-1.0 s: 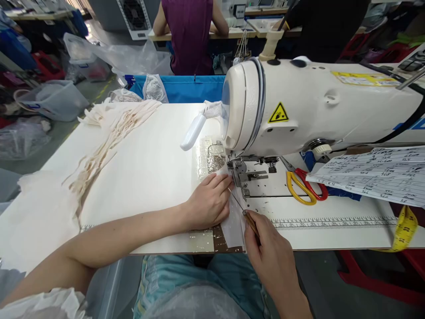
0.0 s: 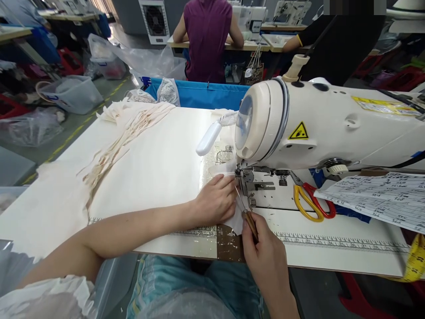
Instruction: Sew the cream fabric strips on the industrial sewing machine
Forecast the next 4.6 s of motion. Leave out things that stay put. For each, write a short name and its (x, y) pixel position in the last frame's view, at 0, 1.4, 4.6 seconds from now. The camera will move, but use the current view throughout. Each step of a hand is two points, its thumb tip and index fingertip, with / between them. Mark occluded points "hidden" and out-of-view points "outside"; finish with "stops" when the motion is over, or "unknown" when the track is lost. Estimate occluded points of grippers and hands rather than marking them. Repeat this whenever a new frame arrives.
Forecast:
wooden-handled awl: (247, 214) (277, 228) (185, 208)
sheer cream fabric piece: (234, 204) (226, 174) (222, 150)
left hand: (235, 202)/(236, 191) (237, 209)/(239, 195) (201, 293)/(202, 289)
right hand: (248, 224)/(243, 216) (267, 233)/(270, 223) (175, 218)/(179, 208)

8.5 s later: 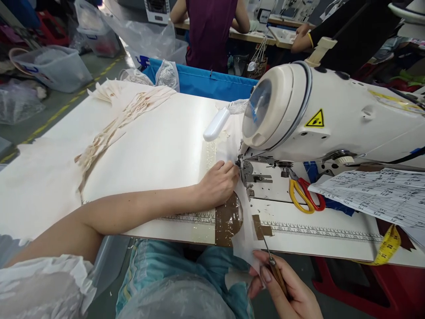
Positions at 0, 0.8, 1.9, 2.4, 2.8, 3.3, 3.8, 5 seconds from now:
wooden-handled awl: (273, 264) (254, 254) (271, 255) (273, 255) (255, 199) (247, 189) (247, 190) hidden
sheer cream fabric piece: (246, 226) (235, 219) (245, 215) (240, 232) (242, 201) (239, 186) (239, 188) (248, 228)
left hand: (235, 182)/(234, 178) (233, 182)/(235, 173) (234, 190)/(238, 178) (237, 169)/(236, 174) (236, 171)/(234, 173) (237, 170)/(237, 172) (239, 168)/(233, 171) (232, 187)/(239, 180)
right hand: (261, 267)/(249, 255) (247, 254)/(236, 249) (259, 254)/(250, 243) (256, 254)/(248, 238) (257, 204)/(255, 194) (250, 196)/(247, 187) (250, 196)/(247, 187) unknown

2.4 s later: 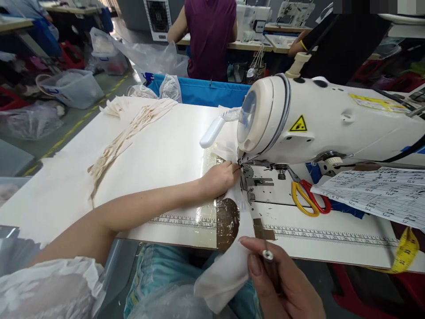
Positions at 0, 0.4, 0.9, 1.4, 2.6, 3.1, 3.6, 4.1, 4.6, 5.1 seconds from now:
wooden-handled awl: (268, 256) (255, 202) (246, 192) (247, 193) hidden hidden (261, 262) (260, 243) (259, 221) (260, 210)
sheer cream fabric piece: (239, 235) (242, 205) (239, 190) (239, 192) (250, 232) (254, 237) (243, 237) (239, 235) (235, 224) (236, 217)
left hand: (237, 173)/(236, 177) (236, 175)/(234, 177) (237, 174)/(237, 176) (238, 171)/(233, 175) (232, 191)/(239, 183) (227, 186)/(239, 180) (228, 186)/(239, 180) (229, 180)/(239, 183) stops
right hand: (252, 255)/(244, 239) (255, 207)/(255, 197) (250, 199)/(247, 191) (250, 199)/(247, 191) unknown

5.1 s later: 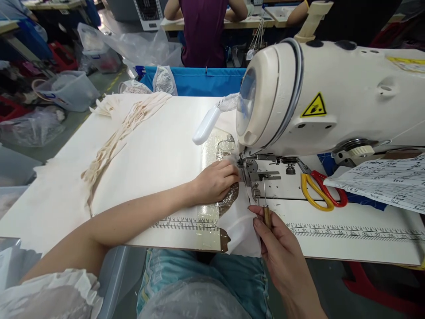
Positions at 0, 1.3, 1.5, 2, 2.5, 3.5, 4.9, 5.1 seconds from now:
wooden-handled awl: (266, 209) (258, 201) (252, 194) (251, 192) (252, 191) (253, 194) (257, 222) (264, 239)
sheer cream fabric piece: (240, 217) (237, 203) (234, 198) (234, 198) (234, 198) (235, 197) (236, 215) (240, 222)
left hand: (231, 180)/(240, 180) (236, 167)/(236, 172) (238, 166)/(236, 170) (238, 166)/(236, 170) (241, 167)/(235, 171) (245, 166)/(235, 171) (235, 176)/(241, 178) (239, 181)/(242, 179)
right hand: (256, 215)/(249, 206) (257, 212)/(256, 197) (256, 202)/(251, 190) (257, 198)/(252, 188) (258, 198)/(253, 188) (258, 199)/(253, 189) (261, 229)/(258, 218) (264, 250)/(265, 239)

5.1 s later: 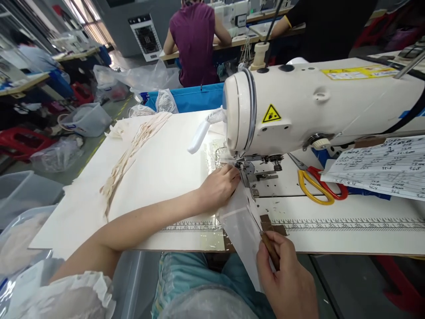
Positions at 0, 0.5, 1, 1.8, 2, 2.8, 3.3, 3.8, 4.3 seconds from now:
wooden-handled awl: (264, 236) (259, 239) (256, 225) (250, 213) (247, 207) (245, 206) (280, 223) stops
sheer cream fabric piece: (240, 222) (240, 221) (241, 221) (241, 210) (239, 207) (235, 195) (235, 184) (227, 173) (225, 167)
left hand: (236, 184)/(239, 182) (231, 191)/(241, 181) (235, 194)/(240, 177) (238, 203)/(242, 185) (237, 201)/(242, 184) (236, 195)/(237, 184) (238, 200)/(240, 185) stops
right hand: (264, 246)/(265, 237) (260, 248)/(254, 231) (259, 235)/(254, 221) (255, 221)/(249, 208) (253, 215)/(246, 205) (247, 214)/(241, 208) (273, 228)/(271, 219) (273, 229)/(273, 219) (274, 227)/(279, 213)

